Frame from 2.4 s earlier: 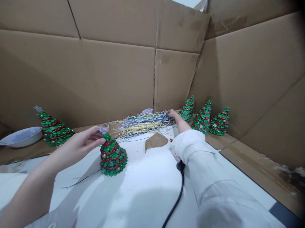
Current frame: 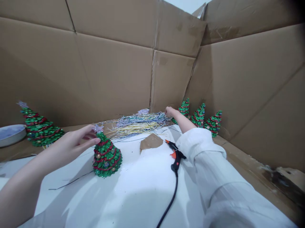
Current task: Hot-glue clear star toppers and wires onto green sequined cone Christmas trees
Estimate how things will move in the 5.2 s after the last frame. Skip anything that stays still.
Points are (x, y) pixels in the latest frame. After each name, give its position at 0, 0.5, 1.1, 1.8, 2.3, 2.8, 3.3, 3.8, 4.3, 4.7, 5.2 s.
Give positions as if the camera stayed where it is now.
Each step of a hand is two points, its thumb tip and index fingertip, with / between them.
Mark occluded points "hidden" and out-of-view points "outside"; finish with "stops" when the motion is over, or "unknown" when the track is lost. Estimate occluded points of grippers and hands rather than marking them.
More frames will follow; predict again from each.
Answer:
thin green wire: hidden (163, 110) (144, 108) (139, 171) (138, 172) (54, 126) (104, 140) outside (39, 191) stops
thin green wire: hidden (163, 110) (144, 108) (138, 172) (144, 180) (158, 154) (155, 176) (158, 154) (135, 138) (144, 125) (113, 138)
left hand: (100, 140)/(98, 137) (100, 140)/(97, 138) (95, 133)/(94, 121) (61, 143)/(77, 130) (87, 141)/(93, 138) outside (81, 147)/(93, 152) (11, 124)/(24, 131) (65, 125)/(73, 122) (119, 155)/(124, 165) (109, 150)/(109, 162)
right hand: (163, 112)/(164, 110) (165, 102)/(166, 102) (159, 86)/(163, 83) (124, 121)/(119, 115) (106, 137)/(103, 132) (132, 124)/(128, 121) (118, 132)/(115, 131) (137, 116)/(135, 112) (150, 105)/(153, 105) (170, 101)/(170, 100) (104, 153)/(103, 149)

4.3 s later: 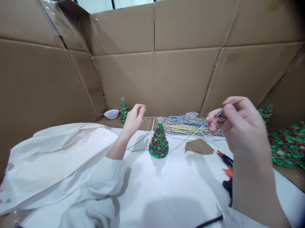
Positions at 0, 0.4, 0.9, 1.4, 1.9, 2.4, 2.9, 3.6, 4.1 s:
green sequined cone tree with red garland and clear star: (159, 141) (159, 141) (159, 141) (159, 141) (159, 141) (155, 142) (144, 145) (140, 150) (139, 152)
thin green wire: (196, 131) (206, 123) (174, 127) (169, 131) (153, 133) (165, 112) (183, 136) (176, 147) (195, 146)
left hand: (146, 111)/(148, 111) (180, 140)/(181, 150) (171, 135)/(168, 143) (165, 130)/(163, 139) (148, 145)/(147, 148) (145, 153)/(146, 160) (132, 146)/(132, 145) (129, 142)/(131, 142) (128, 142)/(133, 144)
right hand: (220, 105)/(223, 105) (244, 104)/(246, 102) (168, 135)/(167, 132) (173, 131)/(173, 134) (164, 115)/(166, 120) (161, 115)/(165, 123) (172, 132)/(176, 142) (170, 146)/(168, 148) (171, 150)/(168, 150)

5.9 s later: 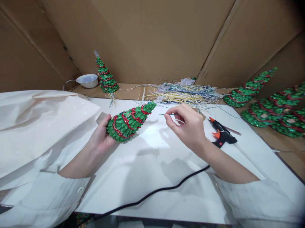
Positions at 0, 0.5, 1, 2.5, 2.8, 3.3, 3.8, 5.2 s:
green sequined cone tree with red garland and clear star: (129, 123) (132, 126) (131, 126) (125, 124) (129, 125) (135, 132) (140, 130) (142, 126)
thin green wire: (197, 110) (202, 110) (204, 111) hidden (243, 111) (211, 128) (211, 129) (191, 125)
slim red craft knife: (232, 130) (232, 130) (232, 130) (228, 119) (227, 104) (176, 133) (177, 134) (176, 129)
left hand: (112, 116)/(124, 114) (115, 117)/(123, 116) (114, 118)/(119, 117) (113, 118)/(119, 113) (113, 116)/(119, 116) (126, 119)/(130, 122) (135, 116)/(138, 121) (140, 119)/(137, 120)
right hand: (169, 116)/(167, 118) (169, 118)/(166, 120) (170, 120)/(166, 123) (233, 125)/(235, 126) (232, 112)/(231, 117) (185, 137)/(186, 142) (184, 137)/(187, 142) (180, 131)/(182, 136)

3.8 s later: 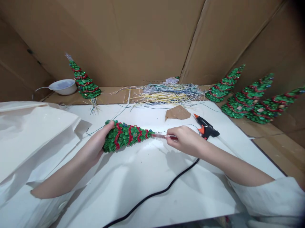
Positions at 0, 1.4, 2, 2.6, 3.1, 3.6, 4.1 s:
green sequined cone tree with red garland and clear star: (124, 136) (125, 132) (126, 133) (122, 131) (116, 129) (118, 136) (120, 135)
thin green wire: (193, 127) (175, 125) (193, 122) (184, 124) (189, 114) (229, 113) (225, 128)
slim red craft knife: (162, 136) (161, 131) (160, 134) (157, 130) (166, 119) (191, 119) (181, 135)
left hand: (117, 122)/(122, 126) (121, 126)/(119, 126) (123, 136)/(128, 128) (119, 133)/(124, 125) (110, 127)/(116, 120) (99, 131)/(106, 122) (103, 133)/(114, 121)
right hand: (169, 138)/(173, 143) (166, 131)/(168, 137) (168, 137)/(168, 140) (160, 130)/(163, 137) (173, 119)/(178, 128) (200, 120)/(202, 127) (192, 134)/(195, 142)

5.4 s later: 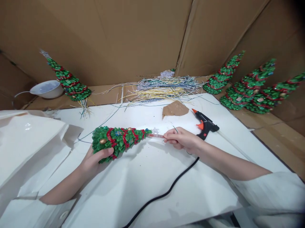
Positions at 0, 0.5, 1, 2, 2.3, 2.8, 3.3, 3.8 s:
green sequined cone tree with red garland and clear star: (118, 141) (117, 141) (117, 140) (117, 141) (117, 141) (114, 139) stops
thin green wire: (176, 130) (175, 134) (179, 134) (193, 142) (191, 135) (175, 132) (178, 136) (174, 136)
left hand: (114, 149)/(116, 133) (114, 149)/(116, 132) (115, 149)/(116, 132) (114, 148)/(115, 133) (114, 148)/(116, 131) (109, 144)/(113, 128) (104, 141)/(110, 126) (105, 143)/(113, 130)
right hand: (163, 136)/(166, 142) (164, 140)/(166, 145) (165, 138)/(169, 148) (165, 144)/(166, 151) (164, 141)/(167, 149) (163, 137)/(166, 142) (166, 138)/(167, 144) (163, 138)/(163, 146)

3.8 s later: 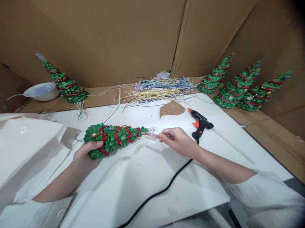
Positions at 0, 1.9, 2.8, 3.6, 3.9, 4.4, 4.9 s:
green sequined cone tree with red garland and clear star: (112, 139) (103, 148) (107, 144) (108, 144) (108, 143) (111, 143) (116, 141)
thin green wire: (171, 134) (221, 99) (151, 127) (167, 115) (166, 115) (165, 117) (173, 127)
slim red craft knife: (153, 136) (214, 105) (209, 107) stops
left hand: (104, 143)/(112, 130) (78, 153)/(92, 134) (92, 148)/(100, 137) (95, 146)/(105, 131) (98, 147)/(107, 132) (104, 147)/(110, 137) (113, 144)/(114, 136)
right hand: (161, 136)/(161, 144) (216, 101)/(223, 105) (148, 129)/(146, 131) (151, 130)/(147, 134) (150, 130)/(147, 134) (146, 131)/(144, 134) (150, 129)/(146, 131)

